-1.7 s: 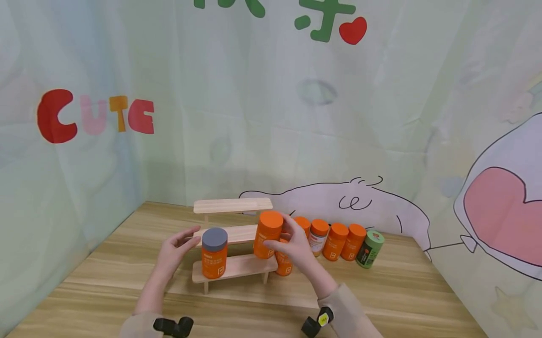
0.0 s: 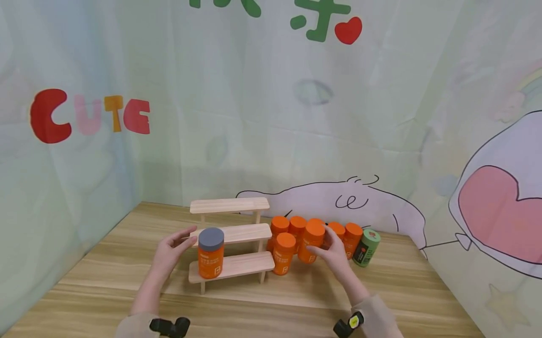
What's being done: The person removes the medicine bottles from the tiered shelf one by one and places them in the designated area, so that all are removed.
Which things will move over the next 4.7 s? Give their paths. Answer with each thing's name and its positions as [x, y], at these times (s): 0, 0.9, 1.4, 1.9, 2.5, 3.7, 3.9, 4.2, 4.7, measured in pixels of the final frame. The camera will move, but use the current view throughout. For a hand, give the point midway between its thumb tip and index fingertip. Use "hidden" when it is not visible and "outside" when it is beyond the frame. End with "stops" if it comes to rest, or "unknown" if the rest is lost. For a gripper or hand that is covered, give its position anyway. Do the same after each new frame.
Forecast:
orange bottle with orange cap: [311, 241] [304, 252] stops
right hand: [301, 234] [294, 242] [292, 244] [292, 244] [294, 233] [252, 215] [239, 218] [222, 228] [207, 238]

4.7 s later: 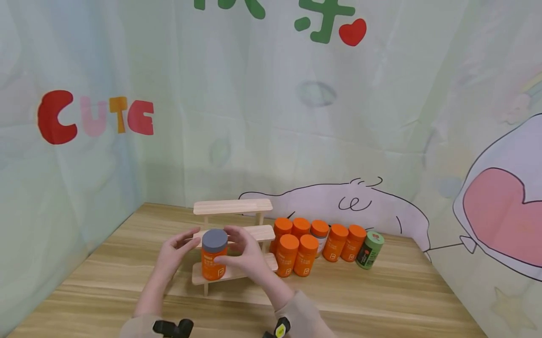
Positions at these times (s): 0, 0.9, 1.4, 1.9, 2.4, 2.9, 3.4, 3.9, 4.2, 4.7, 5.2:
orange bottle with gray cap: [214, 254] [213, 254] [216, 255] [231, 250] [258, 237] [290, 227] [319, 222] [333, 228] [333, 238] [327, 249] [325, 253]
right hand: [210, 240] [204, 242] [206, 242] [222, 236] [248, 225] [280, 218] [309, 212] [324, 218] [323, 227] [317, 238] [315, 242]

